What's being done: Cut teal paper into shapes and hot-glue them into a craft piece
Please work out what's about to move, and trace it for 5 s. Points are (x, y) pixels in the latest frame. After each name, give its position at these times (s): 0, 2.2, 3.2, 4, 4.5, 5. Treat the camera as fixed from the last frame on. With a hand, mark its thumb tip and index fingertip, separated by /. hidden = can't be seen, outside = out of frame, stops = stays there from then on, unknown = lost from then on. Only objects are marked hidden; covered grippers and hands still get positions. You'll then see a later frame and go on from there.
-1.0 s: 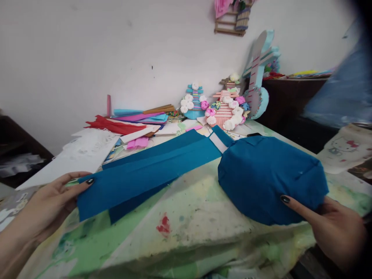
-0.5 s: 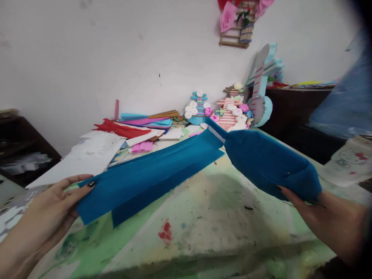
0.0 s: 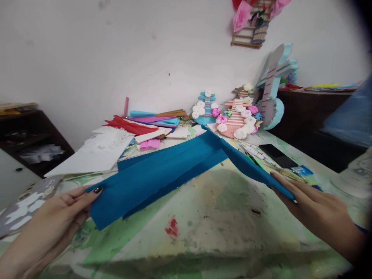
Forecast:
teal paper-covered guitar-shaped cutout: (253, 168) (231, 187) (232, 187) (225, 192) stops
long teal paper strip: (152, 175) (139, 161) (183, 159) (182, 167) stops
left hand: (103, 196)/(100, 184) (84, 141)/(93, 144) (180, 122)/(179, 118) (178, 182)/(172, 186) (177, 182)/(170, 182) (178, 185)/(174, 187)
right hand: (281, 192)/(279, 177) (267, 196)/(248, 189) (266, 183)/(245, 181) (189, 173)/(196, 175) (190, 171)/(195, 173) (188, 171)/(195, 168)

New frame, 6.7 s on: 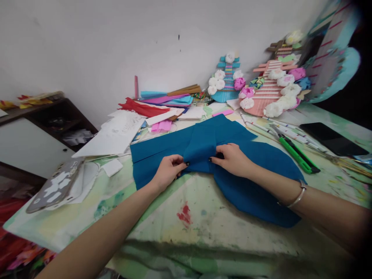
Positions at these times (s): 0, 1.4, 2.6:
teal paper-covered guitar-shaped cutout: (255, 190) (257, 187) (264, 189)
long teal paper strip: (201, 151) (203, 149) (204, 170)
left hand: (190, 164)/(186, 165) (197, 153)/(187, 151) (199, 160)/(201, 159)
right hand: (212, 158)/(218, 160) (214, 152)/(218, 152) (229, 159)/(224, 142)

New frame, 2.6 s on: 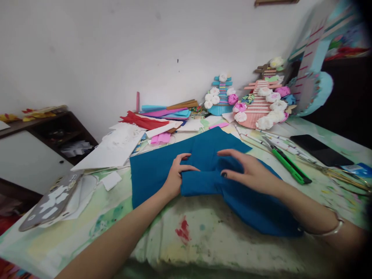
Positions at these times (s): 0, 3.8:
teal paper-covered guitar-shaped cutout: (257, 200) (265, 183)
long teal paper strip: (202, 182) (200, 210)
left hand: (196, 172)/(199, 171) (192, 163)/(185, 170)

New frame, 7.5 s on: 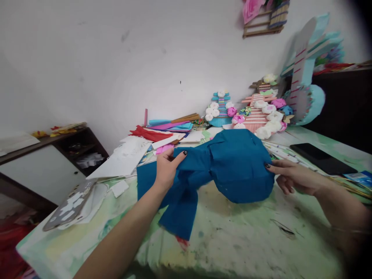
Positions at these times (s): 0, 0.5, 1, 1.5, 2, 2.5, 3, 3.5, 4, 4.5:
teal paper-covered guitar-shaped cutout: (239, 165) (258, 162) (255, 193) (246, 191) (251, 197) (254, 202) (252, 200) (252, 199) stops
long teal paper strip: (185, 198) (180, 202) (193, 195) (196, 183) (202, 188) (204, 193) stops
left hand: (185, 152)/(183, 153) (200, 190)/(203, 165) (203, 196)/(214, 195) (191, 184)/(186, 180) (192, 170)/(197, 179) (201, 177)/(201, 179) (199, 177)/(200, 174) (202, 177)/(200, 174) (202, 178)/(197, 183) (202, 178)/(196, 182)

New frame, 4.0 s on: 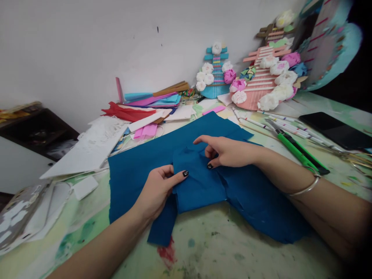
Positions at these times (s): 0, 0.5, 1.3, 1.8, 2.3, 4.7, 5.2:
teal paper-covered guitar-shaped cutout: (263, 200) (263, 200) (261, 194) (261, 194) (261, 194) (267, 202) (278, 207)
long teal paper strip: (195, 186) (195, 188) (195, 180) (195, 180) (196, 184) (204, 255) (219, 256)
left hand: (191, 172)/(184, 178) (190, 172)/(182, 177) (187, 175)/(178, 173) (187, 172)/(178, 174) (185, 171)/(176, 165) (202, 202)/(205, 193) (215, 205)/(208, 215)
right hand: (210, 166)/(194, 147) (207, 165)/(191, 149) (209, 158)/(196, 145) (209, 159)/(195, 147) (210, 164)/(197, 155) unknown

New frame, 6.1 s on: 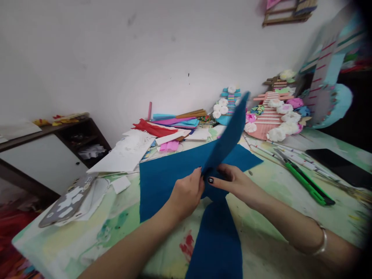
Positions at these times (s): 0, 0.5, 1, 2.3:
teal paper-covered guitar-shaped cutout: (231, 132) (238, 142) (218, 142) (207, 139)
long teal paper strip: (216, 236) (217, 237) (232, 237) (247, 201)
left hand: (203, 178)/(205, 172) (210, 183)/(212, 172) (207, 175)/(207, 164) (197, 165)/(198, 155)
right hand: (207, 179)/(206, 173) (218, 170)/(215, 164) (217, 189)/(207, 171) (226, 190)/(222, 184)

